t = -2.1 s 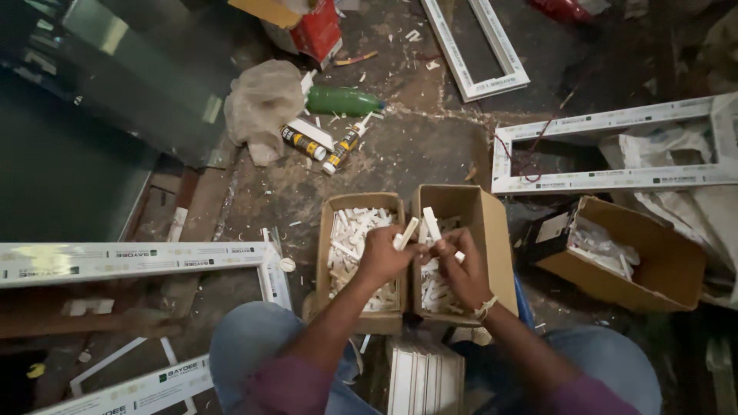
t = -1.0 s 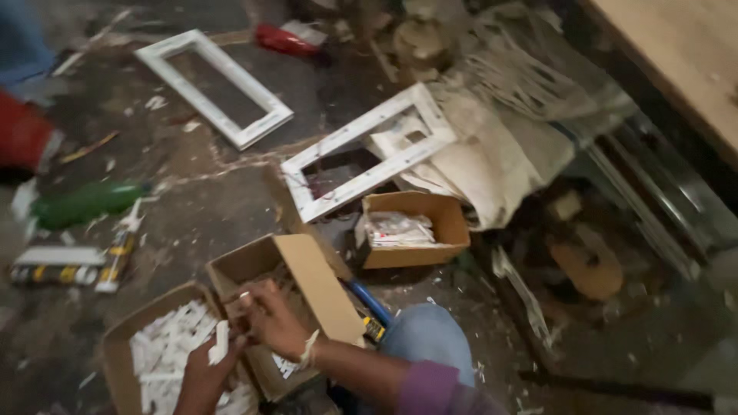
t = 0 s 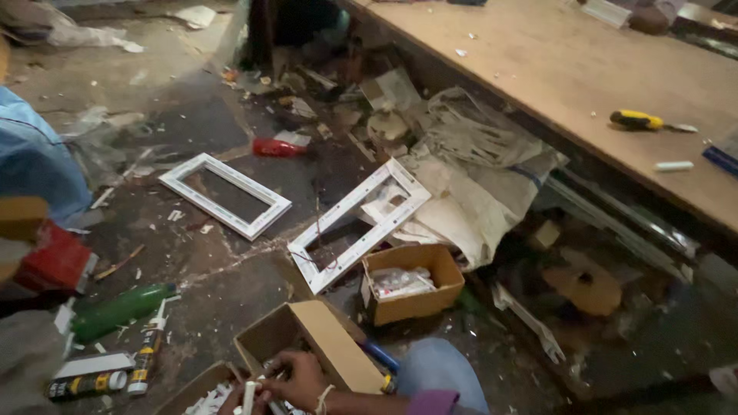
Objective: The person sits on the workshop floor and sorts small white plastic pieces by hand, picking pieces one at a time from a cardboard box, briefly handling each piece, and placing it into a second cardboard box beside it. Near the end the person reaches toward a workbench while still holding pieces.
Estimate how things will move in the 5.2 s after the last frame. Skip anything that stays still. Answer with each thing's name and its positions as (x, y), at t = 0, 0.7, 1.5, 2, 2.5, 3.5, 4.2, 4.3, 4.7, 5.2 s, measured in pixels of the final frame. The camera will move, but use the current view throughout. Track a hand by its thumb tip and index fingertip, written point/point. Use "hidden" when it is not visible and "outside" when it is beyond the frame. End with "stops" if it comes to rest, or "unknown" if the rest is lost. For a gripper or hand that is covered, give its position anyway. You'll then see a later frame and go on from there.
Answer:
small white plastic strip: (248, 398) (230, 411) hidden hidden hidden hidden hidden hidden hidden hidden
small white plastic strip: hidden hidden hidden hidden hidden (262, 377) (255, 396) (260, 398) (267, 383) (294, 339)
small white plastic strip: hidden hidden hidden hidden hidden outside outside outside (238, 404) (237, 390)
left hand: (277, 378)/(274, 356) (264, 373)/(263, 361) (278, 364)/(283, 355) (258, 372)/(266, 367) (255, 370)/(266, 367) (257, 405)/(250, 402) (254, 404)/(250, 389) (257, 405)/(254, 390) (263, 391)/(256, 385) (219, 398)/(215, 398)
right hand: (260, 384)/(268, 375) (254, 384)/(258, 370) (267, 374)/(278, 368) (272, 361)/(274, 348) (265, 392)/(263, 386) (274, 369)/(273, 371) (265, 395)/(251, 397) (270, 399)/(255, 398) (273, 383)/(263, 386) (294, 335)/(287, 333)

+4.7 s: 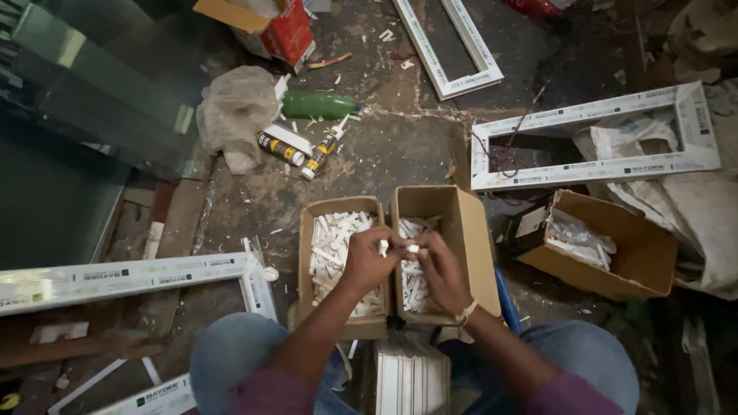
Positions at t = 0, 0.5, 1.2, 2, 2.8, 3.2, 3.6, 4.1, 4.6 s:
small white plastic strip: (413, 248) (453, 227) hidden hidden hidden hidden hidden hidden hidden
small white plastic strip: (383, 247) (386, 235) (407, 248) (402, 239) (404, 237) (410, 237) (418, 250) (418, 267) (386, 272)
left hand: (406, 251)/(403, 243) (370, 231)/(367, 228) (376, 237)/(384, 236) (393, 231)/(394, 222) (398, 244)/(392, 221) (403, 245)/(395, 229) (415, 251)/(409, 238) (411, 252)/(410, 240) (389, 247)/(403, 229)
right hand: (419, 253)/(408, 247) (457, 224)/(449, 217) (410, 258)/(414, 245) (409, 260)/(413, 256) (416, 249)/(424, 238) (422, 253)/(431, 240) (426, 259)/(434, 249) (473, 220)/(472, 218) (444, 231)/(457, 228)

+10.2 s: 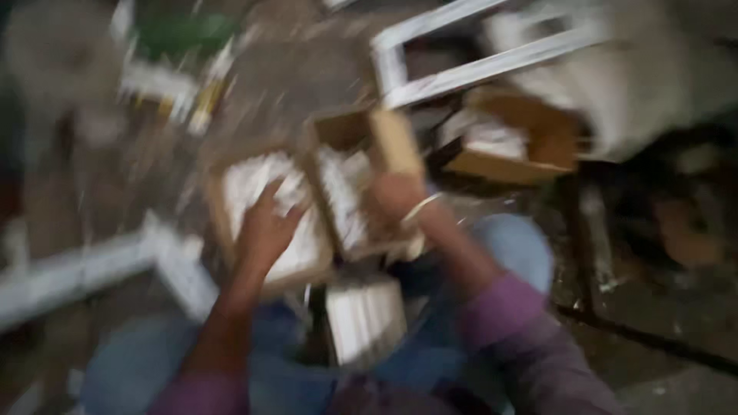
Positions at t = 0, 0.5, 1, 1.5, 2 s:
left hand: (302, 206)/(282, 178) (336, 303)/(343, 302) (323, 268)/(323, 264) (319, 320)/(321, 311) (333, 222)/(352, 203)
right hand: (373, 203)/(378, 201) (391, 171)/(391, 131) (381, 201)/(377, 156) (377, 199)/(369, 160) (392, 177)/(391, 140)

